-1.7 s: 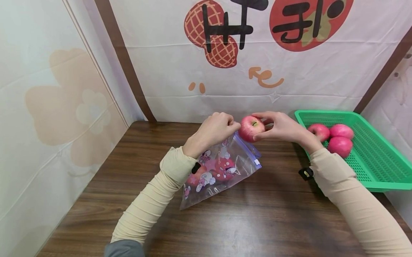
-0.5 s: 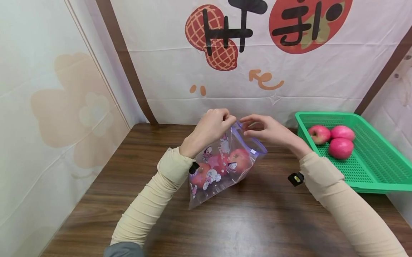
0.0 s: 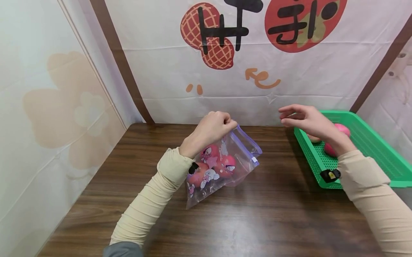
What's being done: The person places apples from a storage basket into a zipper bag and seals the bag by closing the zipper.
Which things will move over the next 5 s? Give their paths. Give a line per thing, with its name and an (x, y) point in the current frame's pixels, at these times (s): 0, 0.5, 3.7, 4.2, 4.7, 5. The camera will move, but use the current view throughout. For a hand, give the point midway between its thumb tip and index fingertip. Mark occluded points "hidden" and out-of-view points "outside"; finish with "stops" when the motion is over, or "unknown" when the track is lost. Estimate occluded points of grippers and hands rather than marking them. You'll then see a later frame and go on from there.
deep pink apple: (330, 149) (330, 149) hidden hidden (333, 133) (333, 130)
right hand: (271, 117) (299, 115) unknown

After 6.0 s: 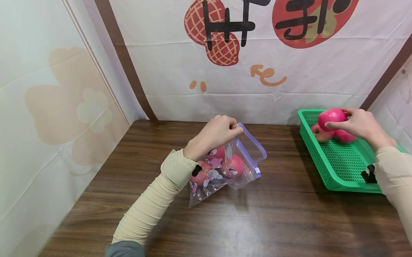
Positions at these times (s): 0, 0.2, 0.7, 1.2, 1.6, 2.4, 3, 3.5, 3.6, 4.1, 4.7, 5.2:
deep pink apple: (332, 120) (329, 119) (319, 116) (305, 115) (296, 116) (277, 118) (260, 126) (250, 133) (243, 145) (244, 165) stops
right hand: (324, 117) (321, 115) (311, 113) (298, 112) (288, 113) (270, 116) (252, 124) (241, 130) (240, 130) (257, 127) (287, 116) (295, 113)

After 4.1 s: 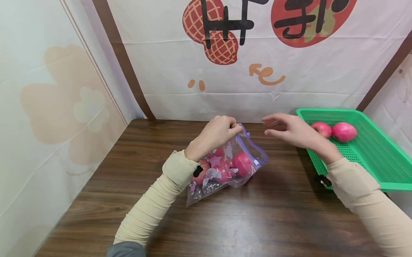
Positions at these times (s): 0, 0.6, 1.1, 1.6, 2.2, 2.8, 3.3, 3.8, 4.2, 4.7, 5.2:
red-yellow apple with stem: (321, 131) (321, 131) (321, 131) (321, 131) (321, 131) (317, 131) (316, 130) (318, 132) (320, 133) (322, 129) (325, 122)
right hand: (255, 126) (285, 115) (293, 112) (301, 115) (307, 120) (310, 123) (311, 129) unknown

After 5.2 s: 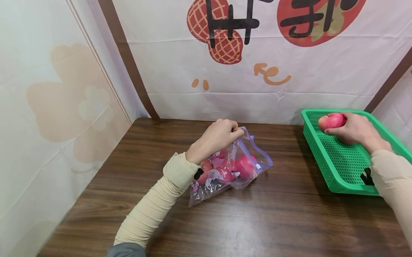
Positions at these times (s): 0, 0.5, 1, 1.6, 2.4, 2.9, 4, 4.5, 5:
red-yellow apple with stem: (332, 124) (329, 118) (320, 113) (304, 112) (286, 119) (273, 126) (254, 141) (239, 162) (241, 171)
right hand: (322, 125) (319, 118) (310, 112) (294, 113) (276, 119) (264, 126) (244, 142) (241, 142) (264, 131)

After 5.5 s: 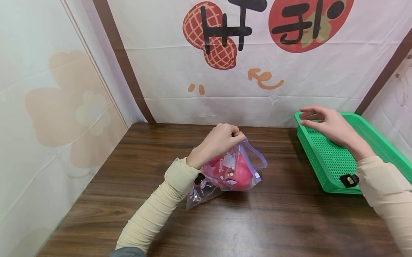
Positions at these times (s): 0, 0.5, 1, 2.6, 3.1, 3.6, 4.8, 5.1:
bright pink apple: (340, 136) (340, 136) (340, 136) hidden hidden (337, 139) (333, 125) (325, 121)
right hand: (292, 116) (304, 116) (309, 117) unknown

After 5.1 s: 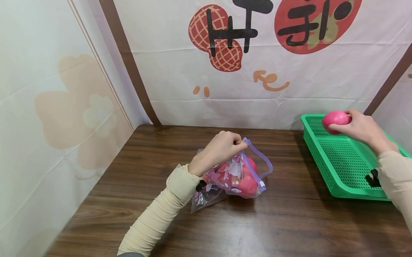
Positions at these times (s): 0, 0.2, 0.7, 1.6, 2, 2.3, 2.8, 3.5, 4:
red-yellow apple with stem: (245, 186) (245, 186) (245, 186) (245, 186) (245, 186) (245, 186) (245, 186) (243, 178) (240, 175)
bright pink apple: (336, 122) (331, 118) (314, 115) (287, 125) (278, 132) (269, 139) (257, 145) (245, 149) hidden
left hand: (230, 147) (230, 147) (232, 146) (231, 146) (231, 145) (231, 145) (234, 143) (232, 137) (224, 131)
right hand: (327, 120) (322, 116) (305, 113) (279, 125) (269, 131) (260, 138) (245, 145) (242, 146) (251, 148)

